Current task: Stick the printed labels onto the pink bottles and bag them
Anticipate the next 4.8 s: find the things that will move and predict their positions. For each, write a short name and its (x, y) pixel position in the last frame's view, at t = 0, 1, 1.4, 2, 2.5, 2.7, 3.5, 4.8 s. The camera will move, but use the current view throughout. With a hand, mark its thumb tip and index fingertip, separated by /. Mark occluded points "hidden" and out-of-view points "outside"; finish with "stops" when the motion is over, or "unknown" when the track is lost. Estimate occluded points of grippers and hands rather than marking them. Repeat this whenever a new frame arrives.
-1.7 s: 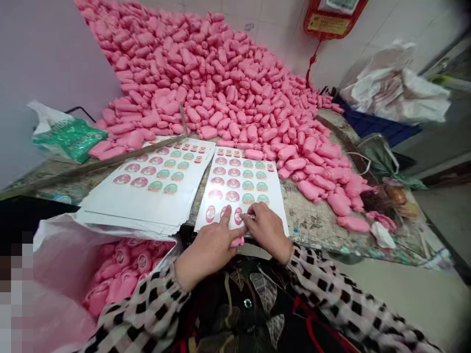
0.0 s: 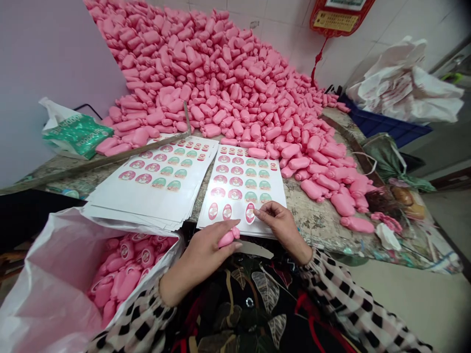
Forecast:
pink plastic bottle: (227, 238) (245, 227) (246, 226) (246, 227) (246, 222) (231, 213) (241, 225) (243, 226)
oval pink label: (250, 212) (252, 216) (249, 224) (249, 224) (251, 230) (254, 239) (245, 226) (244, 227)
left hand: (239, 243)/(240, 222) (240, 204)/(253, 207) (241, 203)/(257, 205) (239, 202)/(258, 206) (243, 205)/(255, 204) (229, 198)/(241, 196) (236, 203)/(252, 203) (238, 202)/(253, 205)
right hand: (256, 211)/(261, 215) (261, 215)/(264, 218) (259, 221)/(262, 224) (259, 222)/(263, 225) (257, 228)/(265, 230) (260, 234)/(268, 236) (255, 227)/(258, 230) (255, 227)/(256, 230)

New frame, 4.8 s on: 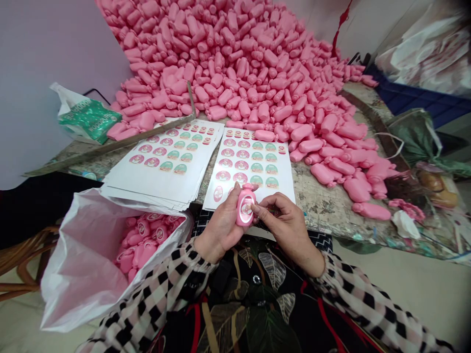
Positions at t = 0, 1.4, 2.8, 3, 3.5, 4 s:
pink plastic bottle: (246, 207) (256, 209) (255, 248) (241, 254) hidden hidden
oval pink label: (247, 208) (257, 212) (255, 246) (240, 257) hidden hidden
small metal peeling tool: hidden hidden hidden (268, 256) (291, 252) hidden
left hand: (241, 183)/(257, 186) (270, 218)/(261, 205) (251, 219)/(273, 250) (238, 227)/(255, 237) unknown
right hand: (257, 208)/(259, 211) (272, 205)/(280, 191) (256, 250)/(262, 224) (253, 270)/(259, 229) (279, 255)/(275, 252) (331, 182)/(335, 173)

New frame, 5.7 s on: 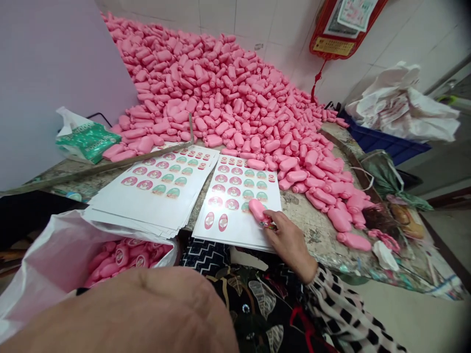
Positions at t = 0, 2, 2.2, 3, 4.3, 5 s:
pink plastic bottle: (258, 211) (258, 212) (257, 211) (216, 251) (215, 230) (222, 249)
right hand: (269, 226)/(264, 213) (267, 226)/(264, 215) (268, 226)/(264, 214) (251, 222)/(244, 218) (233, 221)/(233, 225) (229, 215)/(233, 219)

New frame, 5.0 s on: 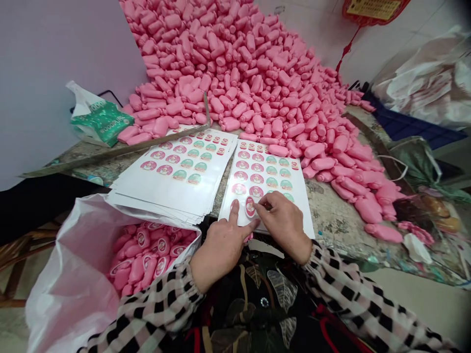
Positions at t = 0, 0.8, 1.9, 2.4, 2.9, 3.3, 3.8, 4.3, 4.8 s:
pink plastic bottle: (248, 236) (246, 212) (246, 220) (201, 221) hidden hidden hidden hidden hidden
pink plastic bottle: hidden hidden hidden hidden hidden (257, 219) (222, 232) (234, 237) (240, 236)
oval pink label: (250, 207) (250, 213) (247, 222) (200, 213) hidden hidden hidden hidden hidden
left hand: (245, 235)/(259, 216) (238, 188)/(256, 194) (257, 210)/(255, 206) (217, 213)/(211, 206) (164, 228)/(163, 217) (239, 207)/(257, 216) (230, 236)/(233, 218) (225, 241)/(241, 220) (233, 240)/(246, 217)
right hand: (258, 203)/(261, 207) (260, 211)/(264, 215) (262, 213)/(264, 214) (280, 197)/(281, 197) (318, 170)/(317, 164) (267, 227)/(255, 207) (250, 208)/(247, 207) (247, 205)/(246, 207) (245, 210)/(245, 214)

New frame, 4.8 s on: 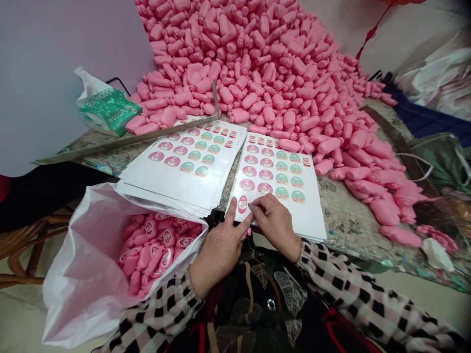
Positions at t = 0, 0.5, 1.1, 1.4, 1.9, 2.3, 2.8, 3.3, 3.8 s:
pink plastic bottle: (247, 231) (245, 234) (228, 233) (239, 216) (247, 216) (248, 218) (220, 223) hidden hidden
oval pink label: (242, 204) (244, 204) (260, 191) (252, 209) (250, 216) (249, 217) (218, 214) hidden hidden
white sticker sheet: (275, 181) (275, 181) (275, 181) (275, 181) (275, 181) (275, 181) (275, 181) (275, 185) (264, 181)
left hand: (240, 235)/(254, 213) (242, 234)/(254, 212) (241, 232)/(235, 204) (229, 191)/(248, 193) (238, 192)/(258, 193) (248, 196)/(256, 196) (236, 216)/(226, 207) (161, 233)/(156, 226) (259, 204)/(258, 209)
right hand: (254, 205)/(253, 209) (250, 201)/(254, 206) (267, 190)/(270, 196) (263, 207)/(268, 210) (259, 216)/(263, 218) (261, 218)/(262, 219) (269, 218)/(269, 213) (288, 236)/(280, 217) (285, 235)/(264, 222)

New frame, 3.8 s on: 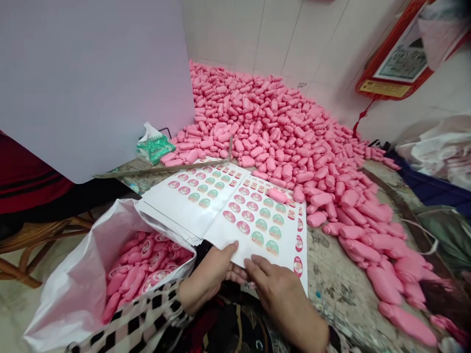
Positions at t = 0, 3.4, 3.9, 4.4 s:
pink plastic bottle: (277, 195) (240, 187) (233, 196) hidden
white sticker sheet: (254, 222) hidden hidden (201, 185)
right hand: (263, 281)/(246, 262) (250, 196)/(247, 188) (248, 209)/(240, 200) (272, 207)/(271, 199)

